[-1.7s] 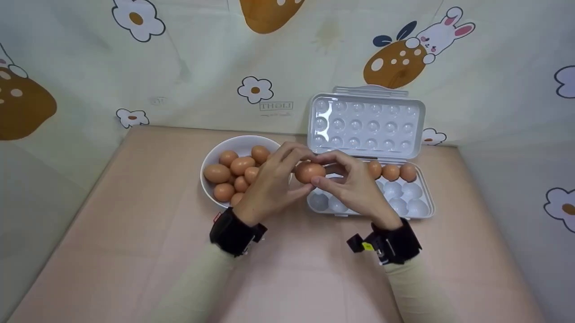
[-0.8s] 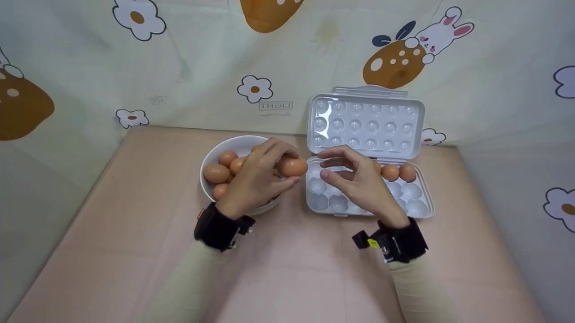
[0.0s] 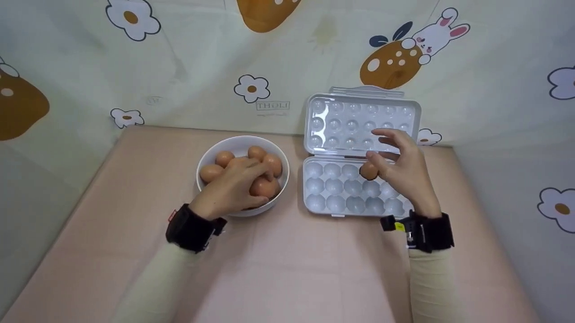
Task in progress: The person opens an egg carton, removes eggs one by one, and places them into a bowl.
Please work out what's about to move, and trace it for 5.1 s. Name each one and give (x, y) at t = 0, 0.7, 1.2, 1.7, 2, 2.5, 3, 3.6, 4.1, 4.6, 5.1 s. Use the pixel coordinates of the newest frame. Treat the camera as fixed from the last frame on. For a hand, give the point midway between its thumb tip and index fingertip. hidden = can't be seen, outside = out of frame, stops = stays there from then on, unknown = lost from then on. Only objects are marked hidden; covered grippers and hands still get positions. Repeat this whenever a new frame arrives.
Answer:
brown egg: (368, 170) (368, 170) (368, 170) (368, 170) (368, 170) (368, 170) (368, 170) (367, 169) (368, 169) (348, 161) (326, 170)
left hand: (264, 190) (257, 194) (260, 196) (268, 190) (286, 180) (311, 179) (318, 186) (317, 185) (317, 184) (316, 176) (316, 175)
right hand: (367, 146) (375, 145) (376, 147) (374, 155) (372, 159) (361, 169) (360, 176) (363, 181) (361, 174) (343, 164) (322, 173)

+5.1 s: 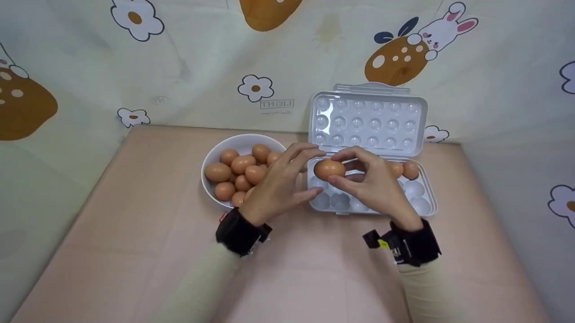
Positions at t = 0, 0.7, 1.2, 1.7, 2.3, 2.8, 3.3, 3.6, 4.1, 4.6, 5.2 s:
brown egg: (329, 170) (323, 177) (313, 170) (281, 158) (280, 166) (279, 168) (281, 170) (280, 169) hidden hidden (277, 169)
left hand: (320, 174) (323, 179) (313, 173) (284, 162) (279, 173) (277, 173) (279, 177) (282, 173) (309, 172) (326, 179) (332, 188)
right hand: (326, 172) (322, 178) (331, 172) (348, 161) (374, 152) (384, 149) (390, 148) (392, 150) (387, 157) (389, 168) (384, 173)

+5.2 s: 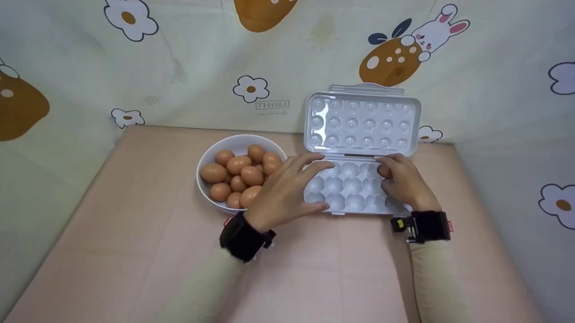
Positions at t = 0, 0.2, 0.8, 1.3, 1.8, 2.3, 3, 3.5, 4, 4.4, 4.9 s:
brown egg: (385, 170) (385, 170) (385, 168) (363, 155) (326, 170) (321, 173) (305, 168) (269, 146) (244, 139) (240, 144) (238, 145)
left hand: (327, 188) (328, 189) (327, 186) (324, 177) (323, 175) (322, 177) (306, 170) (271, 150) (245, 143) (242, 148) (241, 148)
right hand: (378, 173) (379, 174) (380, 168) (359, 158) (326, 171) (320, 174) (326, 169) (335, 163) (340, 160) stops

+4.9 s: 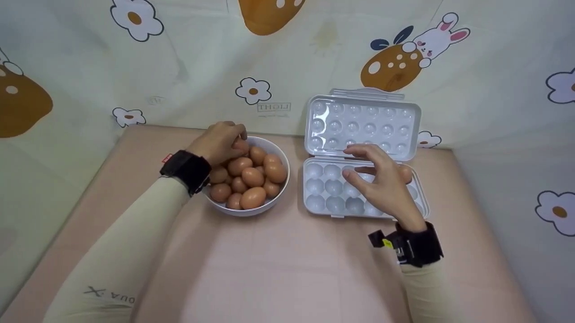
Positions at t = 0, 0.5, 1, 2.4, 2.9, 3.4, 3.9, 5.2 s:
brown egg: (405, 174) (405, 174) hidden (402, 174) (400, 174) (400, 174) (401, 174) (327, 172)
left hand: (242, 150) (243, 150) (257, 146) (313, 183) (315, 188) (315, 188) (315, 189) (312, 180)
right hand: (341, 165) (346, 163) (382, 153) (392, 175) (392, 179) (393, 176) (394, 175) (326, 172)

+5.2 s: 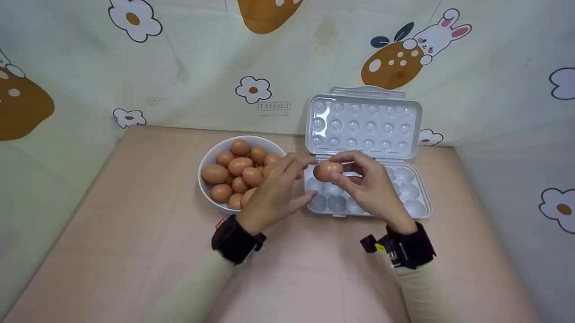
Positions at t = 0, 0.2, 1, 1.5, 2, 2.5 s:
brown egg: (328, 170) (321, 175) (302, 173) (256, 170) (233, 183) hidden
left hand: (313, 179) (314, 182) (299, 176) (255, 173) (233, 186) unknown
right hand: (327, 171) (320, 175) (320, 175) (334, 167) (340, 164) unknown

